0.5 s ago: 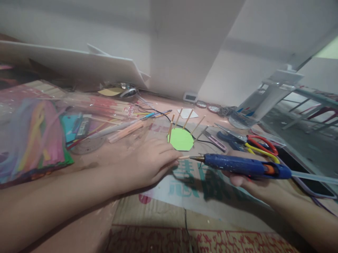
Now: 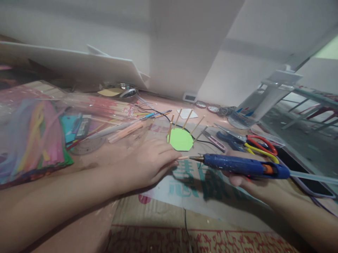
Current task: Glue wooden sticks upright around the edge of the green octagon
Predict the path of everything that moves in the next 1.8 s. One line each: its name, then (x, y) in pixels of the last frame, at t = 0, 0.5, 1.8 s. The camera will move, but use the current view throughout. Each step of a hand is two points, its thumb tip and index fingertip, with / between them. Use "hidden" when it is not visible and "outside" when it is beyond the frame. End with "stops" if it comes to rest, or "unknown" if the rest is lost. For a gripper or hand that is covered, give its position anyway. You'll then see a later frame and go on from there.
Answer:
left hand: (177, 164)/(180, 161) (177, 162)/(178, 161) (180, 154)/(187, 157)

